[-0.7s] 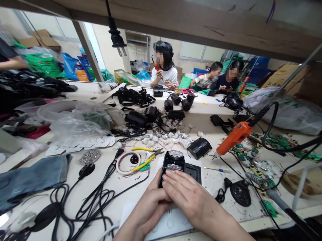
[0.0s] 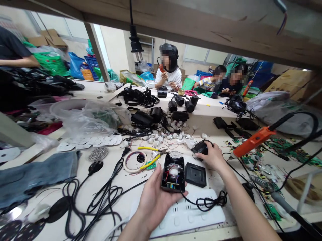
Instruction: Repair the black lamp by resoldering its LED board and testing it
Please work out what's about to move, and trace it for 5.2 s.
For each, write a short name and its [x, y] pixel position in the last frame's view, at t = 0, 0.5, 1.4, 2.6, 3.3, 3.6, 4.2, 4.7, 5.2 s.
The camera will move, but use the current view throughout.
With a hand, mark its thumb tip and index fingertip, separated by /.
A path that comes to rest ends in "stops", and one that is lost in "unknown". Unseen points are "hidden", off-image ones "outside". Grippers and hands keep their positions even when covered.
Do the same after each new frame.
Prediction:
black lamp body: [174, 174] [174, 173] [175, 174] [177, 177] [178, 178] [178, 179] [181, 180] [180, 171] [181, 172]
curved black lamp cover: [200, 149] [201, 148] [178, 165] [180, 171] [181, 174] [182, 174] [183, 174] [186, 166] [187, 167]
left hand: [163, 165]/[174, 167] [171, 170]/[173, 170] [164, 164]/[176, 162] [165, 164]/[180, 165] [167, 164]/[184, 166] [168, 163]/[185, 165] [183, 175]/[184, 171] [181, 169]/[181, 165] [180, 173]/[179, 170]
right hand: [197, 153]/[205, 142] [197, 155]/[204, 142] [183, 183]/[180, 151] [183, 190]/[179, 156] [184, 188]/[180, 157] [184, 189]/[180, 158] [184, 194]/[180, 160] [181, 192]/[180, 154] [178, 183]/[187, 179]

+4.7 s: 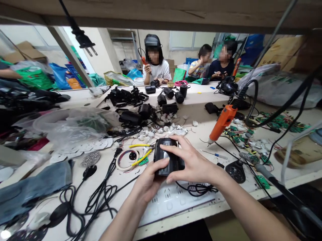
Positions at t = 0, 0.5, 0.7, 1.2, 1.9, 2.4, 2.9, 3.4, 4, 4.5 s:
black lamp body: [165, 162] [168, 163] [168, 161] [166, 165] outside outside outside outside outside outside
curved black lamp cover: [166, 156] [168, 157] [169, 155] [165, 161] outside hidden hidden hidden hidden hidden
black lamp power cord with plug: [200, 189] [200, 189] [200, 189] [207, 188] outside [235, 236] [229, 231] [224, 219] [220, 218] [220, 219]
left hand: [166, 160]/[167, 156] [167, 163]/[167, 161] [169, 161]/[168, 159] [166, 164]/[161, 154] outside/[216, 217] [217, 232]/outside [218, 218]/outside [219, 223]/outside [218, 224]/outside [216, 226]/outside
right hand: [167, 181]/[161, 146] [165, 173]/[175, 168] [172, 170]/[177, 167] [220, 171]/[212, 170] outside [207, 180]/[203, 180] [201, 184]/[202, 189] [202, 184]/[200, 179] [203, 182]/[200, 180] [207, 178]/[199, 178]

